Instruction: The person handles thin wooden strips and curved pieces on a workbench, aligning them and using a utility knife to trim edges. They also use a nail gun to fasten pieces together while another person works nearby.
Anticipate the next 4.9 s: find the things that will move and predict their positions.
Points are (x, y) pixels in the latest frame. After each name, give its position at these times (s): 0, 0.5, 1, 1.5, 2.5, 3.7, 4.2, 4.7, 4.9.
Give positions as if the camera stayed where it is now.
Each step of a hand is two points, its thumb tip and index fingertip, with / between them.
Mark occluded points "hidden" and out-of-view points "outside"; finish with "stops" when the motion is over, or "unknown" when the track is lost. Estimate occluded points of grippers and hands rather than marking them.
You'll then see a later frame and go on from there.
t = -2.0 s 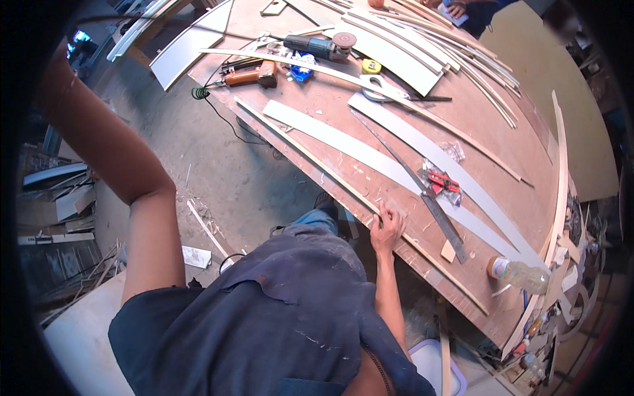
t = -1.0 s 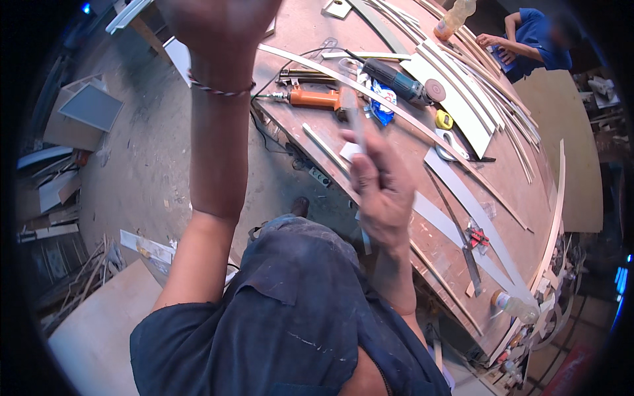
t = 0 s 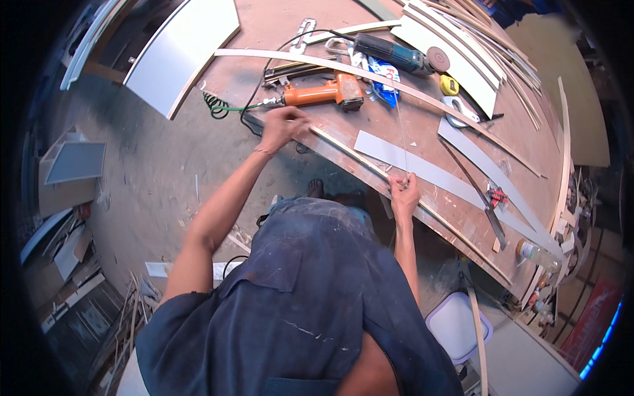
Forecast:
narrow white laminate strip: (403, 139) (394, 138) (389, 158) (393, 167) (322, 176) (418, 265) (412, 276) (414, 229) (398, 198)
left hand: (303, 121)/(303, 118) (255, 181)/(254, 165) (253, 189)/(250, 187) (266, 188)/(260, 175) (201, 118)/(207, 114) (394, 252)/(393, 239) (408, 280)/(407, 269) (337, 193)/(342, 183) (320, 154)/(326, 146)
right hand: (390, 178)/(401, 182) (390, 176)/(396, 181) (399, 200)/(404, 202) (407, 218)/(413, 220) (357, 203)/(362, 199) (451, 297)/(452, 295) (418, 291)/(424, 276) (411, 234)/(412, 224) (396, 201)/(397, 191)

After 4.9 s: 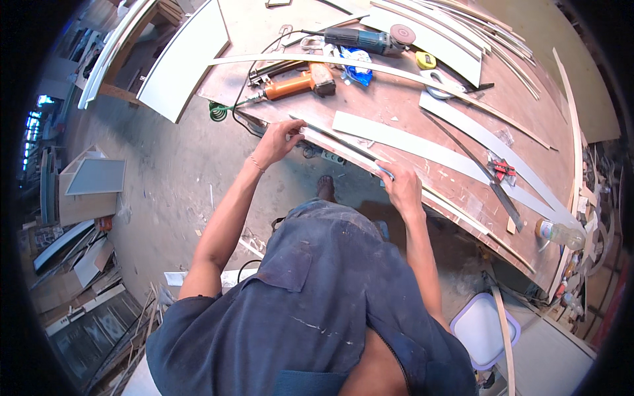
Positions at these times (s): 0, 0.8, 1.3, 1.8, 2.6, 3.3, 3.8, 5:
narrow white laminate strip: (382, 171) (370, 154) (367, 153) (367, 154) (360, 147) (365, 152) (369, 155) (370, 161)
long straight wooden strip: (420, 182) (414, 194) (411, 193) (409, 192) (406, 188) (411, 191) stops
left hand: (300, 136)/(305, 128) (292, 119)/(294, 114) (290, 119)/(293, 114) (288, 119)/(292, 115) (288, 116)/(292, 113) (318, 136)/(323, 121) (322, 139)/(326, 133) (401, 176)/(398, 175)
right hand: (379, 174)/(379, 163) (361, 152)/(362, 147) (360, 152)/(361, 147) (358, 152)/(360, 147) (352, 144)/(352, 138) (357, 153)/(360, 147) (359, 154)/(361, 149) (346, 154)/(351, 143)

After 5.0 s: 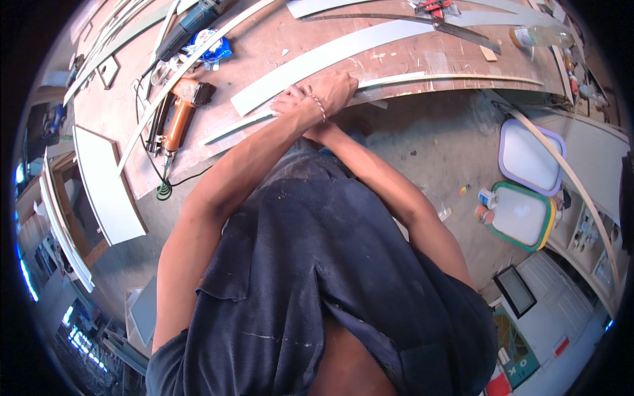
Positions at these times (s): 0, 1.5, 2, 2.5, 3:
narrow white laminate strip: (302, 105) (373, 86) (367, 86) (366, 91) (380, 83)
long straight wooden strip: (371, 86) (419, 82) (414, 81) (410, 85) (427, 80)
left hand: (342, 92)/(340, 92) (348, 98)/(342, 75) (408, 84)/(410, 75) (411, 86)/(410, 72) (415, 78)/(399, 54)
right hand: (277, 121)/(272, 107) (407, 83)/(406, 76) (414, 85)/(408, 65) (419, 83)/(414, 66) (428, 11)/outside

